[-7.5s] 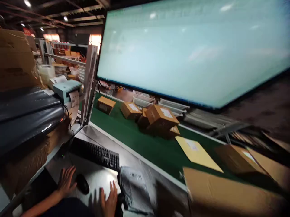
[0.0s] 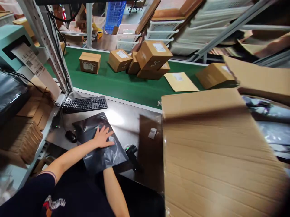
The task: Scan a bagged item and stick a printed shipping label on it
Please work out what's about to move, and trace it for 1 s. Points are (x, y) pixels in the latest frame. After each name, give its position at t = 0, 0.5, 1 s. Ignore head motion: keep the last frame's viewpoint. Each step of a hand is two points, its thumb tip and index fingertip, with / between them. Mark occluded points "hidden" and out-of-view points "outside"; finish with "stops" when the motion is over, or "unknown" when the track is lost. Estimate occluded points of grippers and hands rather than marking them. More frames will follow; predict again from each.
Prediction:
black plastic mailer bag: (99, 143) (100, 142) (102, 138)
left hand: (112, 142)/(111, 132) (119, 169)/(120, 162) (86, 149)/(88, 140)

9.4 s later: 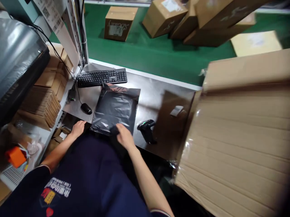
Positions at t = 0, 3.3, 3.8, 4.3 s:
black plastic mailer bag: (116, 110) (119, 105) (119, 105) (120, 108)
printed shipping label: (50, 13) (46, 18) (46, 19) (91, 24)
left hand: (86, 126)/(89, 123) (30, 3)/(36, 2) (29, 6)/(34, 4) (93, 44)/(95, 45)

